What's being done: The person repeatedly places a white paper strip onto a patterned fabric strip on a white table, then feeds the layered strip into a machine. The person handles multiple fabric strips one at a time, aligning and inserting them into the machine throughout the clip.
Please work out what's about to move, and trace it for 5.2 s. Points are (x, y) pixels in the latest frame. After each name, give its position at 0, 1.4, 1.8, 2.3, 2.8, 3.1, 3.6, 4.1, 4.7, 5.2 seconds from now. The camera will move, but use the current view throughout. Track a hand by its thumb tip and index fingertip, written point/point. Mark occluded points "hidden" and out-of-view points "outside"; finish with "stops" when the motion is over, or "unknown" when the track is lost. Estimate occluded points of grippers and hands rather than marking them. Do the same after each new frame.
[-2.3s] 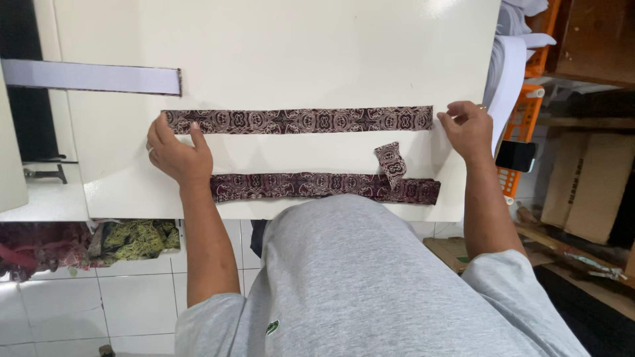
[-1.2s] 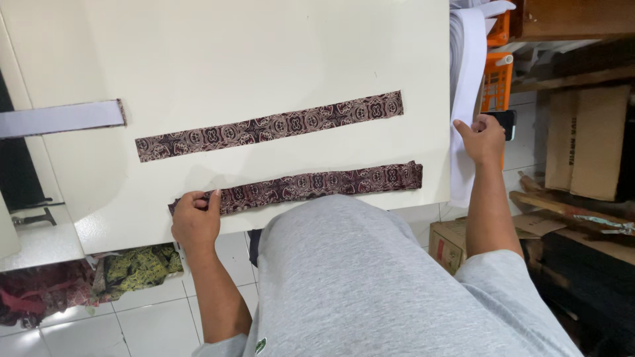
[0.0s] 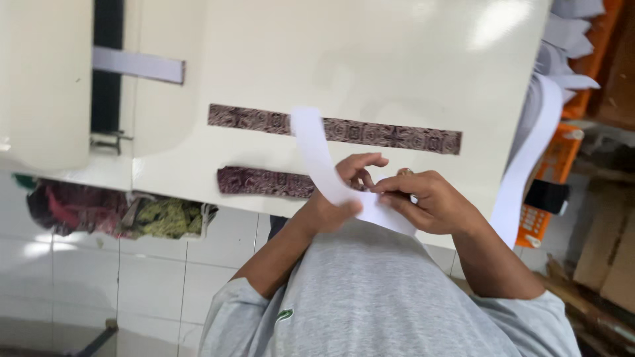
maroon patterned fabric strip: (335, 129) (335, 129) (335, 129) (335, 129) (335, 129) (335, 129) (337, 120) (326, 117) (278, 83) (225, 62)
white paper strip: (332, 183) (332, 150) (338, 131) (347, 132) (347, 132) (348, 131) (341, 130) (333, 127) (278, 91) (224, 70)
left hand: (358, 199)/(371, 162) (241, 138)/(243, 134) (250, 120)/(242, 118) (231, 122)/(228, 121) (233, 122)/(221, 124) (232, 123)/(222, 122) (272, 124)/(233, 116) (274, 119)/(232, 107) (220, 83)/(178, 73) (163, 48)/(122, 46)
right hand: (384, 198)/(374, 188) (434, 160)/(438, 159) (457, 140)/(457, 142) (460, 144)/(461, 147) (460, 143)/(464, 147) (458, 143)/(464, 147) (454, 145)/(463, 149) (447, 149)/(463, 146) (462, 148)/(472, 148) (462, 151)/(471, 155)

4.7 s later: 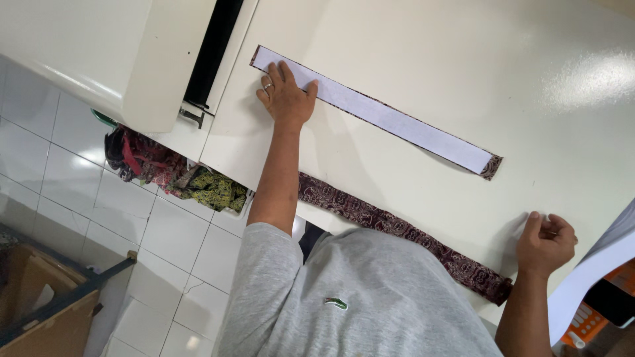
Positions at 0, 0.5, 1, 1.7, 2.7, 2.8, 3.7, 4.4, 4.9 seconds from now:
maroon patterned fabric strip: (376, 103) (332, 70) (321, 59) (323, 49) (318, 43) (314, 42) (309, 40) (303, 36) (296, 33)
white paper strip: (372, 110) (327, 75) (317, 64) (326, 49) (325, 45) (321, 45) (310, 38) (303, 35) (298, 33)
left hand: (315, 85)/(279, 64) (275, 38)/(238, 26) (264, 22)/(223, 12) (392, 119)/(363, 78) (403, 133)/(374, 92) (390, 128)/(364, 90) (370, 110)/(359, 81) (368, 106)/(353, 77) (368, 104)/(350, 75)
right hand: (535, 218)/(546, 221) (533, 220)/(542, 228) (536, 226)/(545, 230) (539, 214)/(549, 221) (480, 163)/(486, 162) (440, 142)/(446, 140) (385, 107)/(391, 115) (405, 118)/(411, 118) (401, 128)/(409, 120)

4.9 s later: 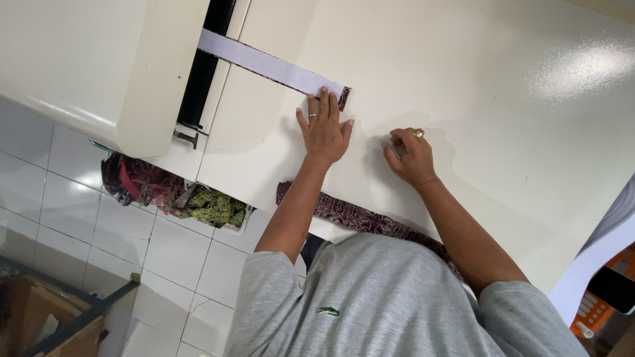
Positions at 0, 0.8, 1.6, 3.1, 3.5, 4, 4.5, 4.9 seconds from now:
maroon patterned fabric strip: (274, 58) (268, 55) (259, 85) (247, 77) (224, 85) stops
white paper strip: (271, 65) (264, 65) (206, 45) stops
maroon patterned fabric strip: hidden hidden (384, 223) (367, 229) (373, 232) (361, 222) (375, 190) (383, 174)
left hand: (351, 122)/(331, 94) (352, 120)/(325, 92) (291, 198)/(276, 195) (275, 195)/(272, 196) (277, 195)/(273, 194) (268, 187)/(270, 187) (258, 149)/(260, 155) (268, 130)/(254, 128)
right hand: (385, 144)/(392, 136) (385, 145)/(392, 138) (387, 152)/(394, 140) (275, 114)/(273, 82) (281, 143)/(285, 114) (345, 234)/(350, 223) (468, 227)/(476, 229) (490, 206)/(508, 196)

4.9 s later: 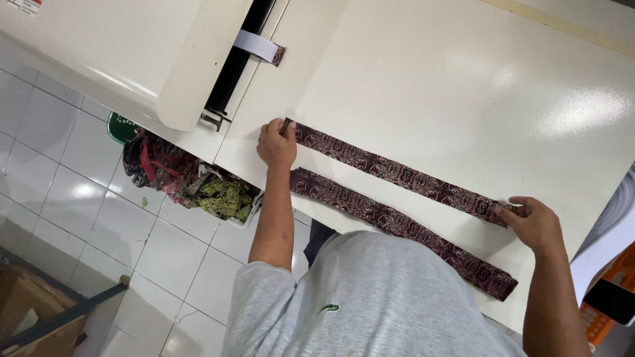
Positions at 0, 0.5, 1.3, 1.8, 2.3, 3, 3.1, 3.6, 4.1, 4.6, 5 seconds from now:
maroon patterned fabric strip: (279, 56) (269, 44) (266, 39) (255, 41) (255, 41) hidden hidden hidden hidden hidden hidden
maroon patterned fabric strip: (397, 174) (396, 170) (396, 169) (404, 170) (406, 170) (414, 174) (407, 171) stops
white paper strip: hidden hidden hidden hidden hidden hidden hidden (626, 248) outside outside (589, 202)
left hand: (293, 125)/(280, 124) (308, 85)/(277, 63) (301, 66)/(270, 48) (326, 128)/(303, 109) (346, 163)/(317, 141) (336, 146)/(309, 128) (339, 147)/(311, 127) (336, 164)/(312, 143) (338, 167)/(313, 144) (373, 184)/(354, 155) (418, 219)/(414, 189)
right hand: (496, 210)/(513, 204) (507, 207)/(516, 207) (508, 205)/(518, 210) (519, 203)/(526, 207) (464, 216)/(493, 201) (494, 224)/(535, 214) (528, 232)/(571, 231) (599, 255)/(621, 270) (634, 263)/outside outside (576, 231)/(589, 215)

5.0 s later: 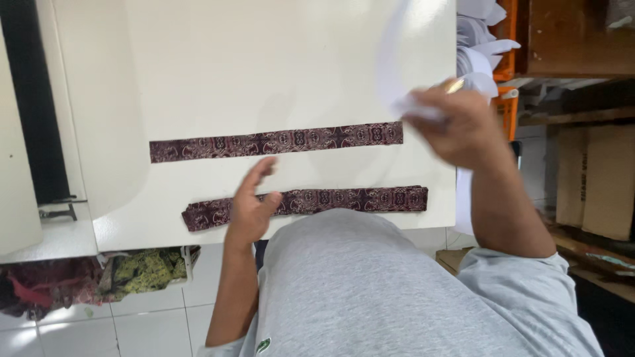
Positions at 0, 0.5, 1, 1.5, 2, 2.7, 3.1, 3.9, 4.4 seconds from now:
maroon patterned fabric strip: (278, 142) (278, 142) (278, 142) (278, 142) (278, 142) (271, 131) (269, 128) (230, 117) (158, 105)
white paper strip: (397, 89) (255, 188) (270, 138) (276, 139) (274, 141) (274, 141) (271, 138) (232, 126) (161, 114)
left hand: (280, 192)/(273, 159) (151, 187)/(177, 174) (167, 153)/(165, 155) (154, 154)/(154, 155) (150, 151)/(143, 156) (179, 151)/(164, 147) (206, 143)/(159, 143) (170, 132)/(118, 135) (83, 116)/(30, 127)
right hand: (404, 121)/(403, 102) (357, 190)/(363, 182) (391, 121)/(392, 128) (389, 126)/(395, 129) (384, 133)/(395, 134) (384, 132)/(396, 134) (383, 128)/(397, 127) (389, 124)/(397, 124) (387, 128)/(396, 131)

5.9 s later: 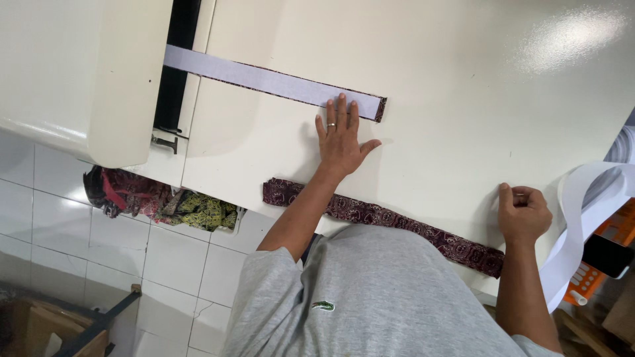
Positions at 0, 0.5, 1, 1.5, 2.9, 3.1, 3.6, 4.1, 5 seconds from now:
maroon patterned fabric strip: (277, 73) (269, 65) (264, 59) (264, 58) (254, 100) stops
white paper strip: (273, 82) (265, 73) (259, 66) (260, 65) (251, 87) stops
maroon patterned fabric strip: (385, 220) (385, 220) (385, 220) (385, 220) (371, 214) (374, 216) (370, 224) (366, 182) (390, 168)
white paper strip: (573, 193) (573, 193) (573, 193) (573, 193) (573, 193) (573, 193) (573, 193) (573, 193) outside
left hand: (380, 141)/(351, 102) (359, 137)/(328, 102) (348, 120)/(327, 92) (348, 117)/(323, 90) (262, 190)/(254, 188) (261, 192)/(258, 191) (263, 187)/(262, 180) (244, 142)/(247, 140) (338, 166)/(333, 154)
right hand: (505, 187)/(513, 197) (382, 148)/(382, 131) (355, 130)/(355, 106) (353, 132)/(355, 106) (444, 175)/(458, 162) (445, 176)/(459, 162) (364, 230)/(362, 194) (470, 215)/(471, 212) (617, 210)/(617, 205)

